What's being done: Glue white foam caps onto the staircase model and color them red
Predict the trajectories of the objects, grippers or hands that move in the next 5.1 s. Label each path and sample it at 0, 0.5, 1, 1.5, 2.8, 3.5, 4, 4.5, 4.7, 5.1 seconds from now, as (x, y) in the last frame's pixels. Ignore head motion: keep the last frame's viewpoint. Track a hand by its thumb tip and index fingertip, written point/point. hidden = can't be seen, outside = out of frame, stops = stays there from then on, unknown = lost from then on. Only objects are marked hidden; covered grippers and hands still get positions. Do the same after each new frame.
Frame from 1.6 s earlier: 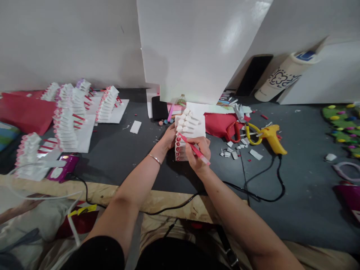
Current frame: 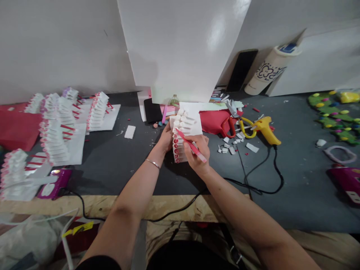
red marker pen: (192, 147) (197, 141) (200, 130) (201, 131) (201, 133) (200, 133) (199, 132) (199, 133) (199, 134) (196, 133)
right hand: (185, 144)/(183, 141) (189, 139)/(189, 135) (189, 129)/(188, 131) (190, 130)/(189, 132) (191, 131)/(190, 133) (190, 131)/(189, 133) stops

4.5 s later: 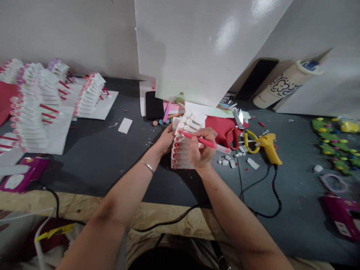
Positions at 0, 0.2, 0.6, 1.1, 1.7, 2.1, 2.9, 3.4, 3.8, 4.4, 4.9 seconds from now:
red marker pen: (205, 142) (205, 143) (202, 142) (205, 140) (202, 142) (205, 143) (212, 141) (215, 141) (206, 150) (202, 154) (201, 150)
right hand: (193, 136)/(191, 139) (193, 136)/(191, 140) (193, 137)/(190, 139) (196, 134)/(193, 138) (192, 138)/(189, 140) (193, 137)/(191, 141) (201, 137)/(199, 140) (204, 136)/(200, 139) (198, 144)/(193, 139) (194, 148)/(190, 142) (195, 147)/(191, 141)

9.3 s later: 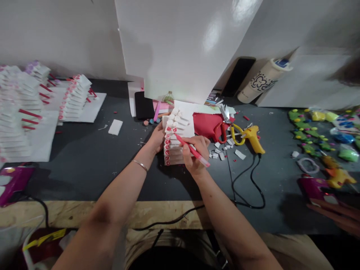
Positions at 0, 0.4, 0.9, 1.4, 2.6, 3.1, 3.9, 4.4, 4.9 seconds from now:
red marker pen: (192, 150) (195, 150) (190, 142) (192, 146) (203, 123) stops
right hand: (186, 145)/(181, 141) (189, 146)/(185, 142) (184, 139)/(180, 136) (185, 141)/(181, 138) (190, 122)/(186, 126) stops

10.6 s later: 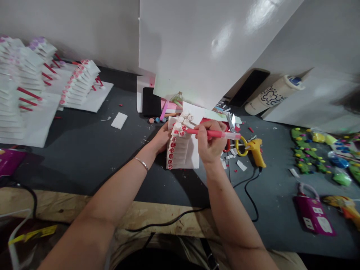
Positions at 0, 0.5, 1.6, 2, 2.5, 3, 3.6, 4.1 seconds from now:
red marker pen: (213, 133) (207, 131) (202, 136) (202, 136) (200, 135) (203, 134) stops
right hand: (200, 127)/(195, 134) (198, 125)/(196, 128) (192, 130)/(191, 135) stops

